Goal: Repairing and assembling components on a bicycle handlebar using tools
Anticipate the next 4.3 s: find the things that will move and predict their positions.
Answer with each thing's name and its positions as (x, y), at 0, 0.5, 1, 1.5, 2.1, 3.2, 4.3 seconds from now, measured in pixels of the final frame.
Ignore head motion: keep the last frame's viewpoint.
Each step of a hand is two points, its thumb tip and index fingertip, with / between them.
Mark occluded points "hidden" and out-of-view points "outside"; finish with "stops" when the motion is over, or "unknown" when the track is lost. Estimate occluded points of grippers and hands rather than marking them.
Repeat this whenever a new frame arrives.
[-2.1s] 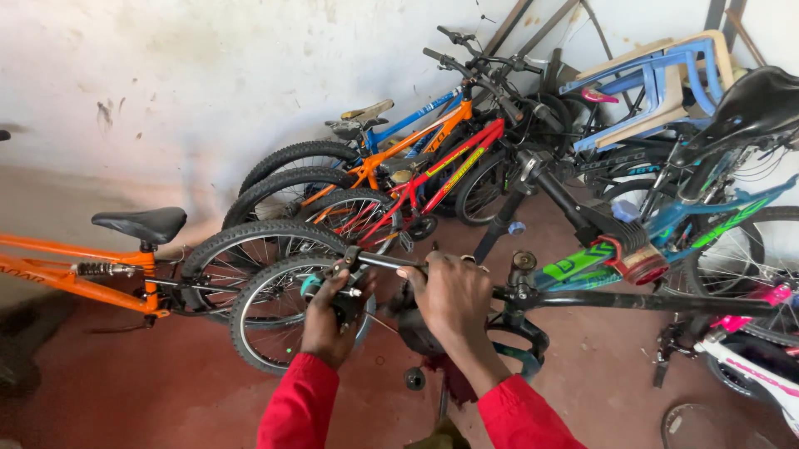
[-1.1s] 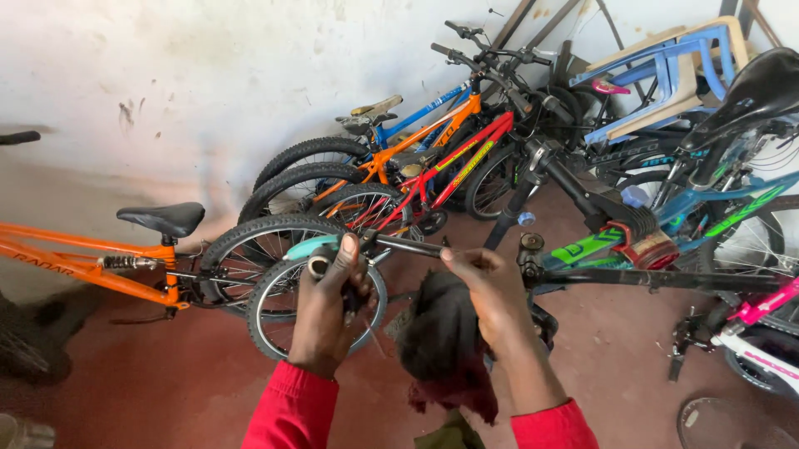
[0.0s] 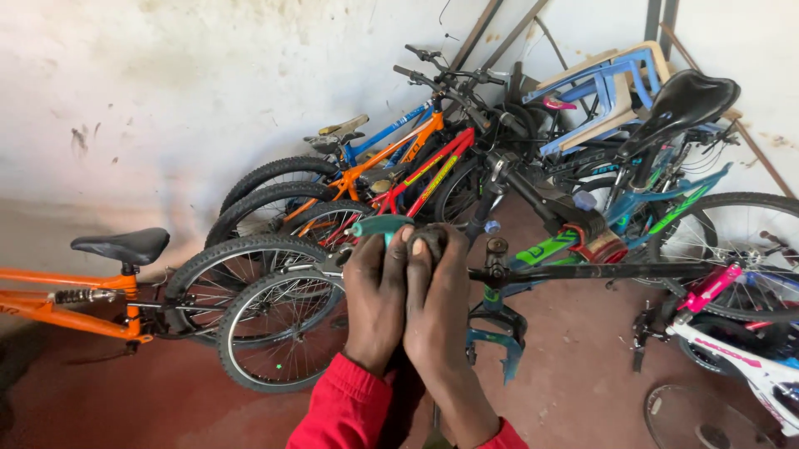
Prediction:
black brake lever: (415, 247) (426, 249) (447, 275) (470, 263) (429, 235) (413, 240) (409, 229)
teal T-handle hex key: (382, 228) (377, 244) (420, 302) (417, 264) (377, 240) (372, 231) (368, 208)
dirty maroon and black rag: (409, 349) (441, 306) (456, 314) (472, 323) (443, 282) (441, 287) (427, 309)
left hand: (401, 232)/(392, 274) (412, 247)/(413, 228) (414, 278)/(426, 239) (461, 257)/(462, 271) (409, 231)/(409, 227) (394, 223)/(398, 239) (402, 236)/(396, 226)
right hand: (423, 241)/(426, 234) (477, 221)/(463, 201) (504, 232)/(477, 236) (513, 221)/(502, 256) (470, 225)/(448, 200) (454, 224)/(445, 223) (456, 225)/(414, 228)

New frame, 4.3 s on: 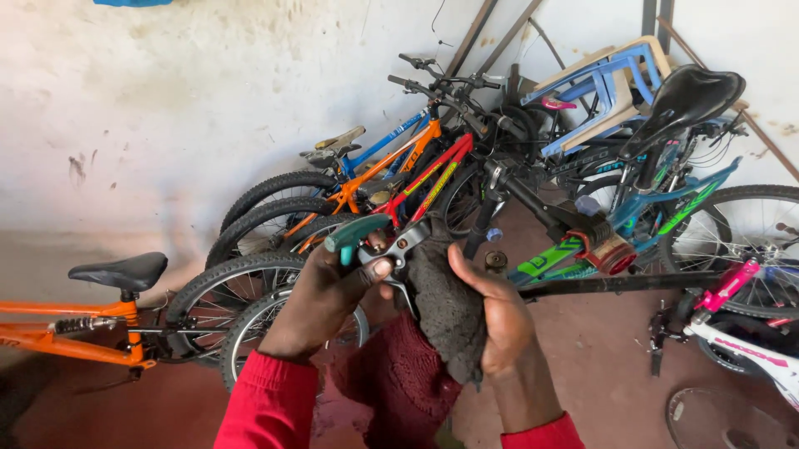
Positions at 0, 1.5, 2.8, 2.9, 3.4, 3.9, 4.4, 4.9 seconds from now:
black brake lever: (399, 256) (411, 290) (391, 260) (394, 279) (375, 321) (380, 288) (375, 319) (342, 313)
teal T-handle hex key: (355, 236) (338, 248) (334, 299) (333, 303) (306, 305) (317, 310) (302, 316) (262, 308)
dirty maroon and black rag: (422, 343) (417, 351) (405, 330) (408, 336) (432, 327) (402, 344) (404, 375) (405, 386)
left hand: (392, 265)/(386, 254) (366, 245)/(382, 234) (402, 291)/(390, 284) (394, 289)/(390, 293) (365, 285)/(371, 287) (366, 278)/(366, 300) (356, 299)/(375, 284) (325, 293)/(325, 283)
right hand: (449, 250)/(406, 253) (423, 294)/(428, 277) (424, 272)/(417, 253) (449, 257)/(446, 254) (503, 254)/(494, 244) (397, 292)/(407, 282) (418, 296)/(406, 281) (376, 333)/(417, 292)

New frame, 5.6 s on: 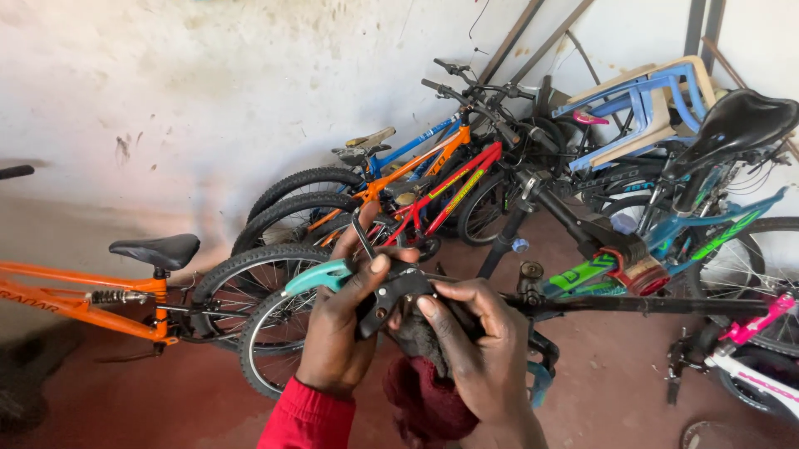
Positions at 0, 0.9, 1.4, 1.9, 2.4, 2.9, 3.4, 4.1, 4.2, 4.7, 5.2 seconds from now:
black brake lever: (395, 293) (376, 305) (361, 305) (334, 313) (326, 322) (338, 325) (343, 323) (352, 315) (349, 315) (339, 310) (345, 313)
teal T-handle hex key: (321, 277) (314, 255) (281, 253) (269, 262) (267, 262) (263, 259) (280, 256) (296, 255) (287, 255) (273, 255) (278, 258)
dirty maroon and black rag: (429, 372) (391, 369) (351, 377) (311, 389) (311, 392) (347, 386) (374, 389) (376, 385) (380, 386) (358, 384) (363, 391)
left hand: (382, 259)/(375, 207) (344, 230)/(372, 266) (304, 232)/(320, 257) (301, 254)/(345, 239) (299, 254)/(320, 273) (301, 254)/(317, 279) (321, 248)/(342, 284) (332, 246)/(377, 250) (329, 242)/(354, 265) (306, 238)/(332, 263) (317, 244)/(355, 237)
right hand: (430, 303)/(432, 295) (393, 306)/(420, 313) (382, 304)/(374, 332) (339, 317)/(346, 314) (332, 317)/(334, 314) (368, 316)/(378, 302) (380, 323)/(383, 299) (379, 328)/(380, 312) (382, 329)/(386, 316) (369, 321)/(379, 314) (379, 318)/(384, 302)

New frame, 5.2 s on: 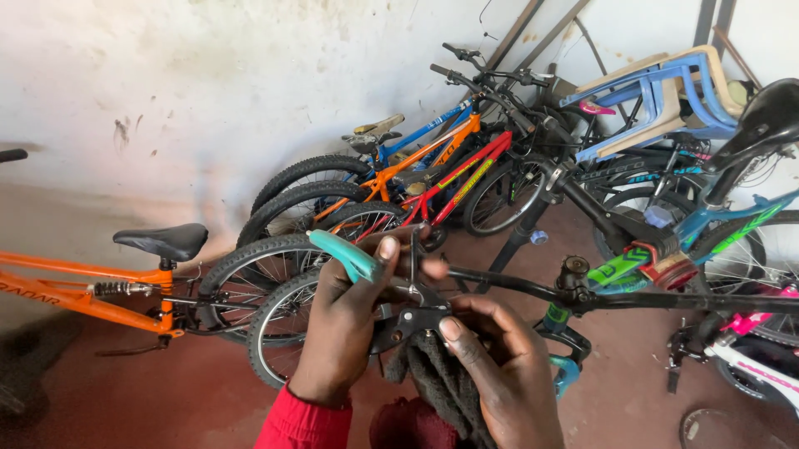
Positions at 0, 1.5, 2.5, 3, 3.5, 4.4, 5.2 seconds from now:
black brake lever: (415, 317) (447, 298) (672, 276) (771, 267) (698, 211) (792, 215) outside
teal T-handle hex key: (346, 257) (374, 324) (536, 369) (738, 200) (690, 179) (736, 187) (788, 294)
dirty maroon and black rag: (434, 399) (445, 360) (613, 397) (768, 352) (759, 250) (662, 270) (662, 270)
left hand: (393, 243)/(424, 234) (419, 295)/(422, 250) (582, 328)/(586, 331) outside (730, 195)/(730, 199) (796, 176)/outside outside
right hand: (451, 321)/(446, 303) (442, 313)/(469, 254) (687, 371)/(678, 356) outside outside (779, 257)/(755, 250) outside

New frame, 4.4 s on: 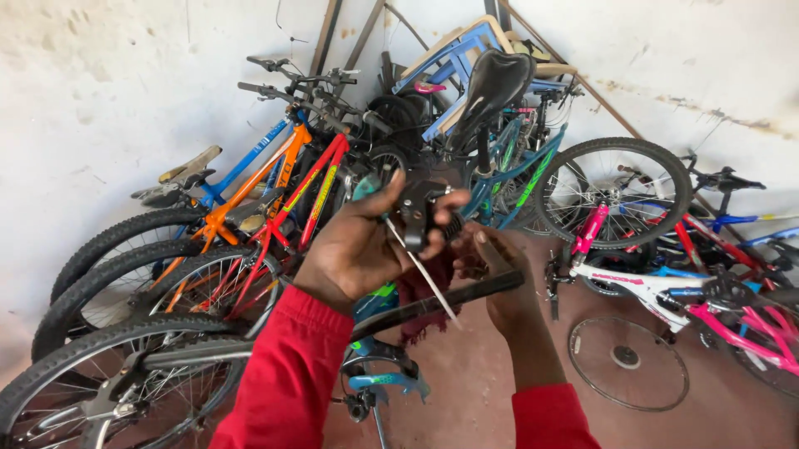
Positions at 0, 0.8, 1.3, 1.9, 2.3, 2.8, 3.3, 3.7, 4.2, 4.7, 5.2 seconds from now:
black brake lever: (421, 212) (473, 284) (440, 420) (532, 404) (540, 352) (531, 317) (522, 308) (528, 295) (549, 302) (529, 319) (520, 311)
teal T-handle hex key: (371, 195) (406, 309) (315, 412) (445, 405) (459, 372) (466, 340) (468, 330) (465, 317) (458, 313) (423, 325) (399, 316)
left hand: (408, 173)/(445, 186) (463, 321)/(471, 264) (383, 407)/(403, 386) (492, 390)/(495, 358) (504, 354)/(501, 329) (504, 320)/(498, 299) (505, 311)/(497, 292) (496, 300)/(493, 284) (496, 301)/(494, 283) (434, 318)/(459, 283) (440, 310)/(440, 289)
right hand: (480, 232)/(471, 226) (474, 314)/(481, 284) (486, 416)/(440, 358) (511, 409)/(533, 399) (528, 365)/(545, 354) (521, 307)/(548, 322) (509, 310)/(527, 300) (508, 306)/(523, 282) (497, 317)/(527, 257) (582, 313)/(607, 329) (522, 294)/(498, 304)

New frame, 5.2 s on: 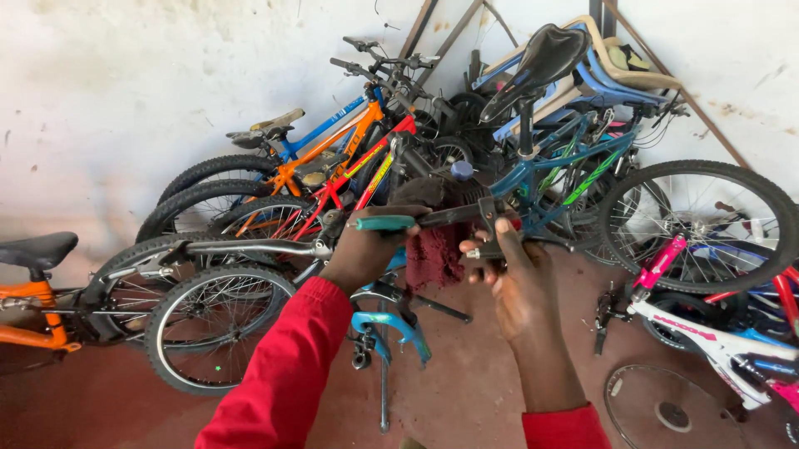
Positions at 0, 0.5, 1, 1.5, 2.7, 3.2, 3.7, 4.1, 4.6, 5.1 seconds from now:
black brake lever: (493, 241) (456, 256) (446, 250) (435, 263) (430, 271) (429, 269) (414, 270) (385, 269) stops
teal T-handle hex key: (385, 223) (379, 229) (380, 230) (378, 229) (349, 233) (319, 231) (319, 234) (332, 234) stops
black handlebar with stem and fork: (327, 248) (329, 250) (326, 252) (323, 254) (318, 258) (313, 256) (305, 253) (310, 249) stops
left hand: (422, 227)/(428, 210) (426, 228)/(433, 208) (416, 231)/(423, 215) (415, 237)/(422, 218) (392, 246)/(399, 230) (367, 241)/(379, 222) (363, 256)/(380, 238) (372, 259)/(381, 237) (374, 246)/(382, 223) (367, 241)/(377, 222)
right hand: (497, 223)/(478, 235) (462, 240)/(436, 247) (442, 233)/(419, 253) (442, 251)/(423, 272) (429, 250)/(411, 271) (460, 244)/(501, 237) (409, 268)/(429, 280) (387, 288)/(385, 303) (403, 265)/(402, 267) (384, 289)/(396, 274)

